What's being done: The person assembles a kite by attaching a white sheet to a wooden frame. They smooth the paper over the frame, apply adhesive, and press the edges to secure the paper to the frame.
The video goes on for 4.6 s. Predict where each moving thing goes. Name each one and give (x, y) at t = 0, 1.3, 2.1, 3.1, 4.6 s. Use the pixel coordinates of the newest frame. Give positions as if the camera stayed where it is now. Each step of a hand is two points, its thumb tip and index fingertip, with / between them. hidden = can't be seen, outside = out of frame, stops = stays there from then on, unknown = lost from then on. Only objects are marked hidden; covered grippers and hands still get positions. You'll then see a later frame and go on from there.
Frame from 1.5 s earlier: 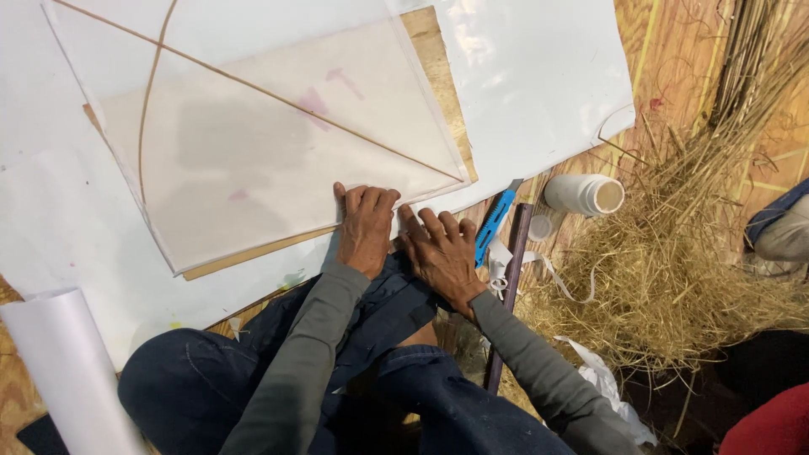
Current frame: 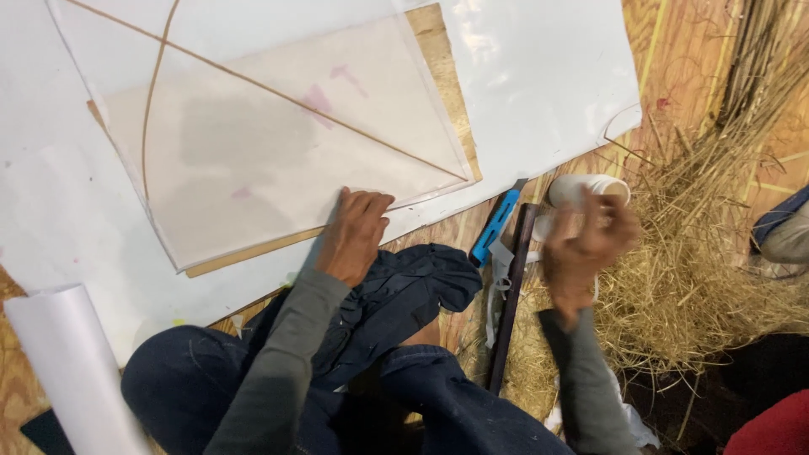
left hand: (395, 212)/(397, 195) (281, 224)/(264, 202) (291, 229)/(269, 199) stops
right hand: (572, 198)/(582, 180) (414, 233)/(423, 197) (407, 234)/(424, 204) (377, 242)/(385, 206) (400, 230)/(417, 197)

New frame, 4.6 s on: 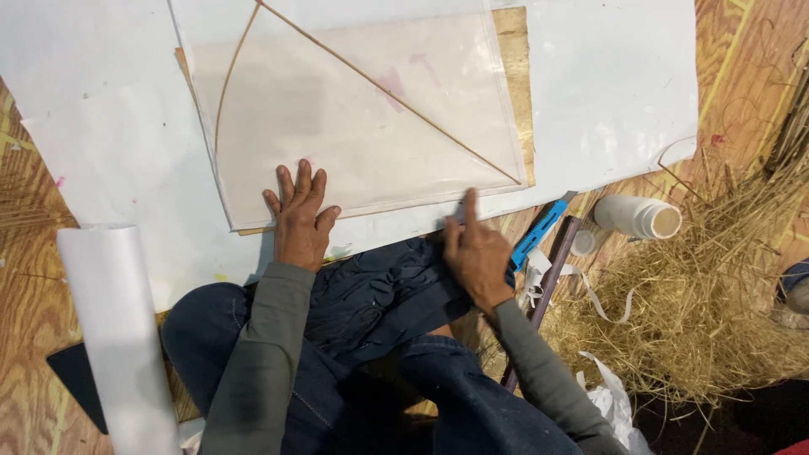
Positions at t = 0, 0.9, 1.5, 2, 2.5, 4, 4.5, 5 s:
left hand: (337, 208)/(322, 173) (335, 208)/(321, 174) (338, 209)/(321, 173) (336, 207)/(320, 172) (334, 205)/(319, 171) (228, 211)/(221, 204) (233, 206)/(221, 200) (238, 207)/(220, 190)
right hand: (445, 221)/(465, 192) (461, 218)/(482, 189) (379, 240)/(391, 205) (479, 211)/(493, 186) (350, 245)/(351, 206) (609, 219)/(655, 226) (568, 234)/(589, 216) (350, 255)/(364, 208)

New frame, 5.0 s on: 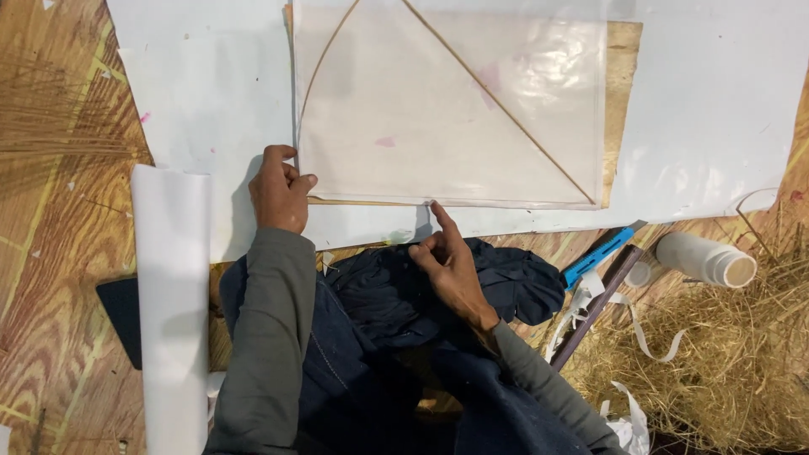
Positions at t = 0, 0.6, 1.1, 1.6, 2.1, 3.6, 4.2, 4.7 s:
right hand: (416, 246)/(437, 202) (385, 247)/(403, 196) (330, 255)/(334, 199) (329, 205)/(312, 189) (329, 200)/(321, 202) (341, 202)/(319, 199) (332, 208)/(301, 199) (325, 211)/(306, 211)

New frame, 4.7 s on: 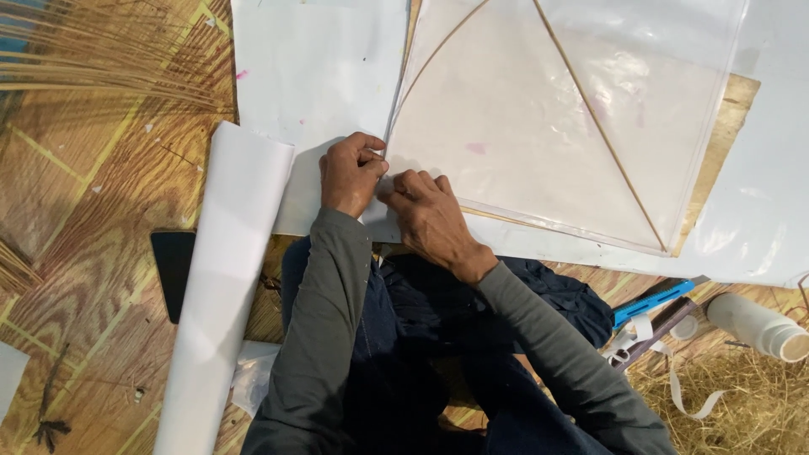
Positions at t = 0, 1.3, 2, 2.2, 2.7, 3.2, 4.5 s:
right hand: (403, 205)/(385, 202) (462, 208)/(466, 204) (461, 205)/(446, 198) (485, 210)/(478, 210) (503, 223)/(490, 216) (502, 215)/(484, 210) (510, 250)/(501, 214)

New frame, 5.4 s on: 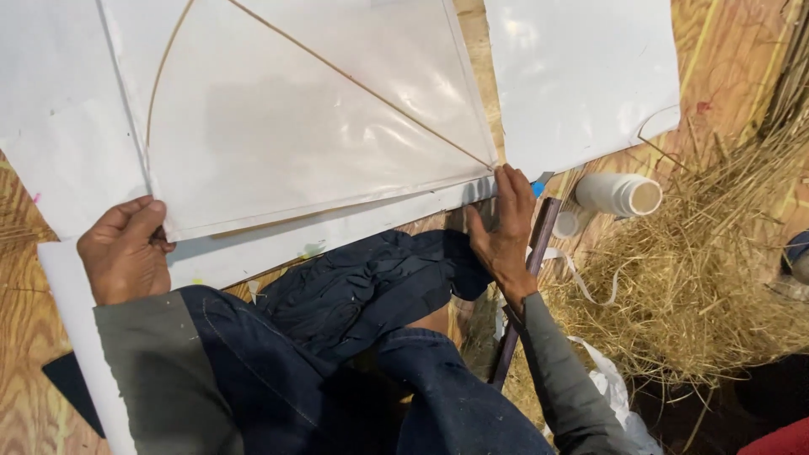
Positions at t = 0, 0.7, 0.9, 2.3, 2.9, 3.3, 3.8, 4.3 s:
white paper kite with bamboo frame: (298, 82) (280, 94) (292, 92) (285, 90) stops
left hand: (160, 203)/(153, 205) (146, 220)/(140, 223) (169, 221)/(163, 221) (436, 166)/(436, 139) (426, 164)/(434, 140) (426, 166)/(436, 141) (430, 168)/(437, 140) (488, 233)/(493, 209)
right hand: (470, 206)/(499, 171) (464, 179)/(464, 160) (465, 170)/(466, 150) (484, 150)/(491, 116) (489, 135)/(501, 106) (451, 92)/(471, 53) (500, 116)/(523, 84) (494, 352)/(516, 353)

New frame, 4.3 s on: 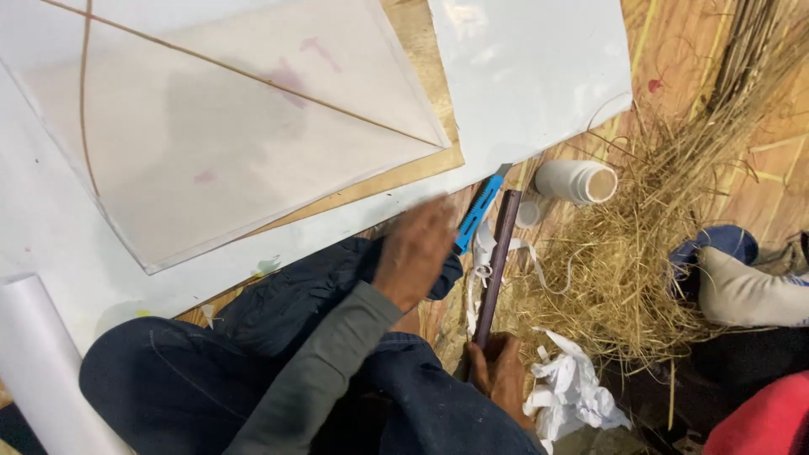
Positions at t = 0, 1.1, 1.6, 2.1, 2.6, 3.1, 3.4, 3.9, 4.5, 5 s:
white paper kite with bamboo frame: (221, 99) (221, 99) (221, 99) (221, 99) (221, 99) (221, 99) (221, 99) (221, 99) (245, 92) (248, 83)
dark purple rod: (493, 283) (524, 197) (505, 247) (492, 280) stops
left hand: (453, 234)/(456, 208) (463, 240)/(464, 210) (391, 238)/(395, 220) (314, 213)/(298, 194) (303, 197)/(296, 195) (300, 196)/(295, 193) (302, 196)/(298, 198) (305, 198)/(299, 195) (156, 242)/(130, 226) (176, 235)/(159, 221)
right hand: (470, 346)/(491, 344) (486, 300)/(486, 308) unknown

